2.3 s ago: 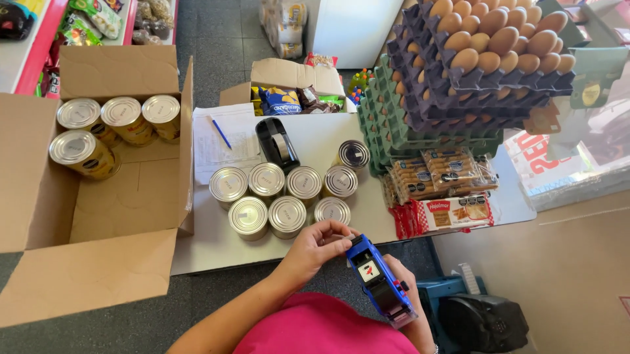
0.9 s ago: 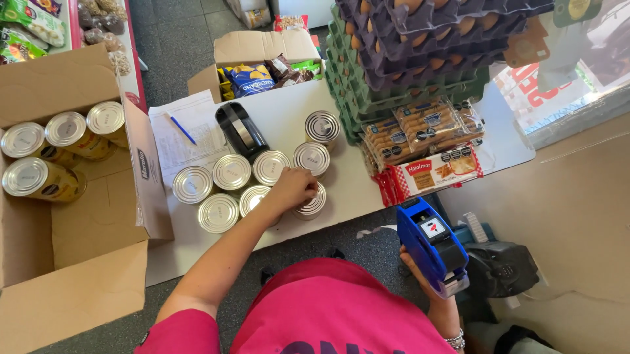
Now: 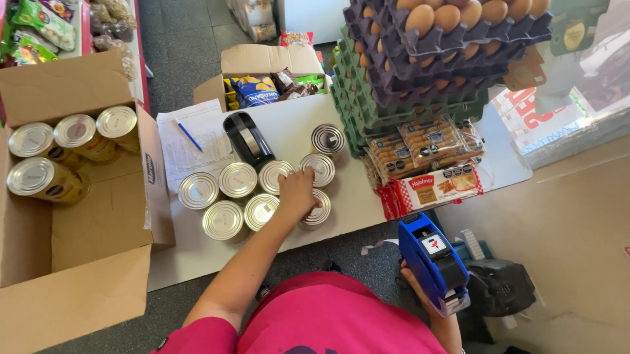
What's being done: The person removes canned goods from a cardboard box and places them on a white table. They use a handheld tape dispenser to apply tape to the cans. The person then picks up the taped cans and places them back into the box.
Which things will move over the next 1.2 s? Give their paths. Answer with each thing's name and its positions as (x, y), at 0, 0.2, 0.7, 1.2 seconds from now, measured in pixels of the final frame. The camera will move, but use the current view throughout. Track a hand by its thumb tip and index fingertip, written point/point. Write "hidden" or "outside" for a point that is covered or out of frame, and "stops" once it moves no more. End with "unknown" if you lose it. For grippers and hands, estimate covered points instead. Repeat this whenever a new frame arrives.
blue price label gun: (433, 262) (427, 255) (367, 215) (380, 217)
left hand: (323, 205)/(313, 182) (323, 203)/(315, 184) (324, 206)/(313, 174) (275, 234)/(282, 223)
right hand: (403, 270)/(408, 260) (398, 265)/(402, 257) (361, 240)/(368, 249) (353, 243)/(355, 233)

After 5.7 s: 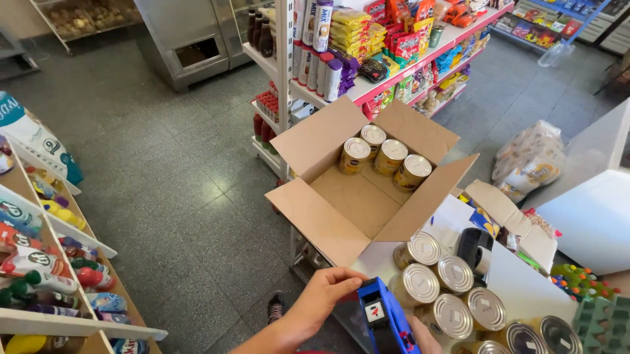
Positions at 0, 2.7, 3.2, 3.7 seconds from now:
blue price label gun: (385, 320) hidden hidden (407, 297)
left hand: (362, 281)/(369, 281) (379, 134)/(376, 123) (394, 137)/(394, 122) (418, 203)/(430, 214)

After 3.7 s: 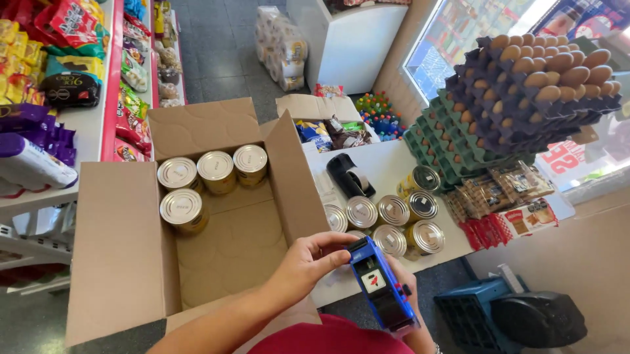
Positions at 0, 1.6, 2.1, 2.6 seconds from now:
blue price label gun: (381, 285) hidden hidden (414, 277)
left hand: (349, 253)/(358, 242) (190, 150)/(186, 148) (215, 159)/(164, 143) (346, 189)/(351, 179)

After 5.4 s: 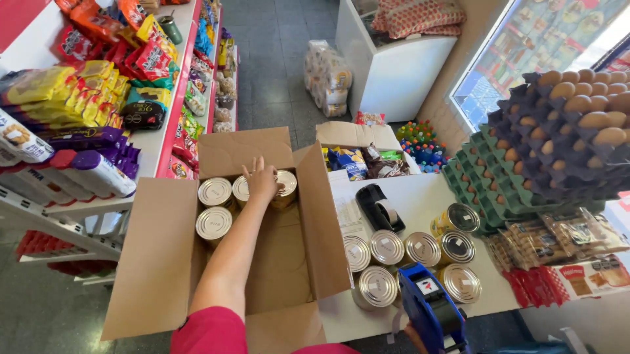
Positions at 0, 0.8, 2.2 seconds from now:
blue price label gun: (432, 309) (489, 344) (494, 277)
left hand: (286, 185)/(277, 175) outside/(293, 321) (424, 327)/(421, 309)
right hand: (404, 332)/(411, 322) outside/(431, 348) (499, 307)/(514, 293)

